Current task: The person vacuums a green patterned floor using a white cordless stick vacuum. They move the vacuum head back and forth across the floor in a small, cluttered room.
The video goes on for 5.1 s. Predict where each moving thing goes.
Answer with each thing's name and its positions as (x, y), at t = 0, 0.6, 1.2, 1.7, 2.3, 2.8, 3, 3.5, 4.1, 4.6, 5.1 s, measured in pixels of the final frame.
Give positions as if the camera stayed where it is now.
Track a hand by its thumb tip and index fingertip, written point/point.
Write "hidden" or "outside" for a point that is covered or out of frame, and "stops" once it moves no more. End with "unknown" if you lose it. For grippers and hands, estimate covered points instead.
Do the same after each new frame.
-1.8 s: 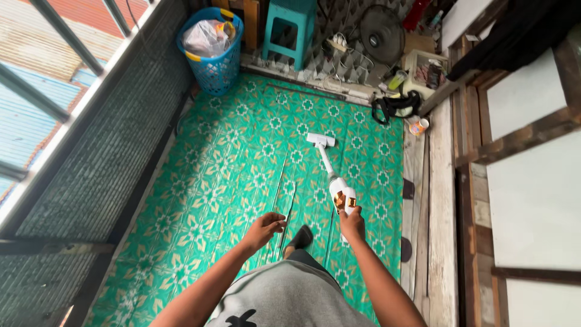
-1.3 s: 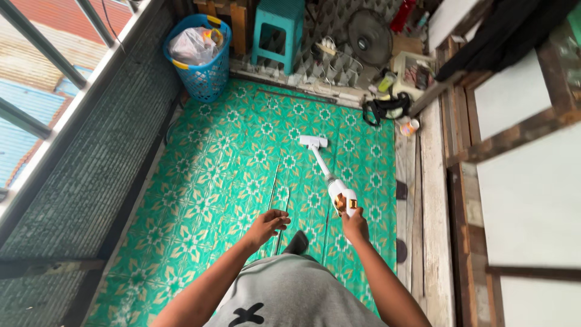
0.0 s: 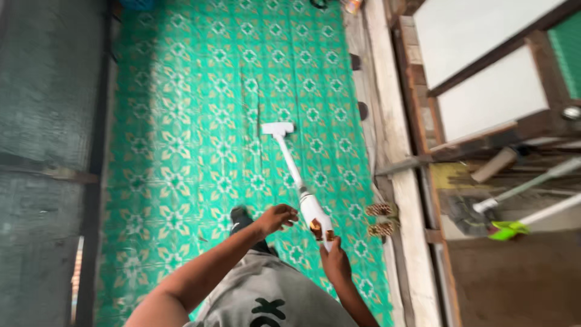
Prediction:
white cordless stick vacuum: (305, 195) (308, 199) (294, 84) (286, 18) (294, 5) (298, 51) (299, 81) (310, 136) (306, 149) (294, 75) (284, 19)
left hand: (292, 216)/(297, 215) (300, 224)/(303, 224) (275, 98)/(280, 102) (266, 37)/(271, 41) (265, 4)/(269, 10) (260, 57)/(267, 62) (260, 89)/(266, 93) (278, 154)/(282, 156) (285, 165)/(290, 169) (274, 90)/(278, 96) (265, 34)/(269, 41)
right hand: (322, 249)/(336, 243) (322, 244)/(334, 239) (306, 111)/(318, 111) (295, 40)/(307, 41) (307, 20)/(318, 20) (314, 75)/(325, 76) (316, 107)/(327, 106) (329, 172)/(340, 171) (321, 187)/(333, 185) (308, 101)/(319, 102) (294, 42)/(305, 45)

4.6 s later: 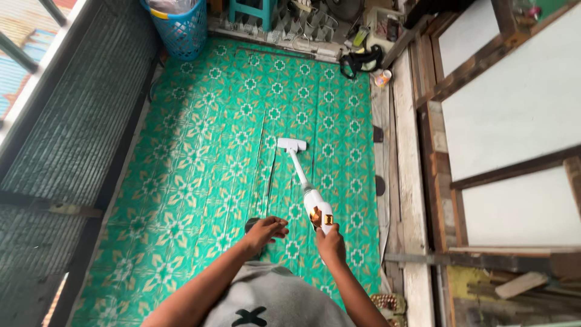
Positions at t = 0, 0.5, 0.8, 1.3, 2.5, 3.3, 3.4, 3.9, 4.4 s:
white cordless stick vacuum: (310, 193) (311, 123) (317, 95) (323, 71) (319, 204) (312, 208) (312, 189) (314, 119) (318, 67)
left hand: (283, 222)/(286, 225) (286, 148)/(290, 152) (288, 114)/(293, 117) (292, 76)/(296, 80) (301, 246)/(304, 248) (299, 245)/(303, 246) (298, 225)/(302, 227) (294, 143)/(298, 149) (295, 83)/(300, 88)
right hand: (320, 229)/(333, 228) (317, 150)/(329, 153) (325, 118)/(336, 119) (332, 87)/(343, 88) (326, 253)/(341, 253) (317, 248)/(329, 248) (317, 228)/(328, 229) (317, 149)/(328, 152) (323, 91)/(332, 95)

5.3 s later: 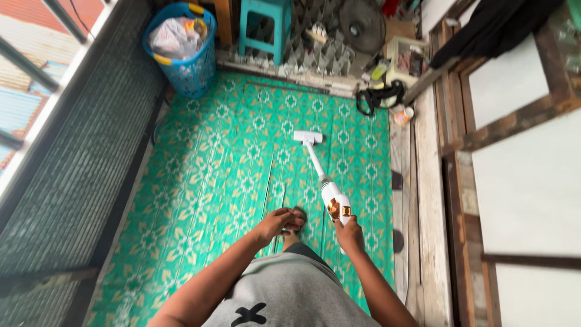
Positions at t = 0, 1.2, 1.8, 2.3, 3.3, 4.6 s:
white cordless stick vacuum: (327, 185) outside outside (313, 309) (331, 171) outside
left hand: (291, 212)/(298, 215) outside outside outside (293, 198)/(300, 201) outside
right hand: (336, 218)/(349, 219) outside outside outside (340, 198)/(353, 200) outside

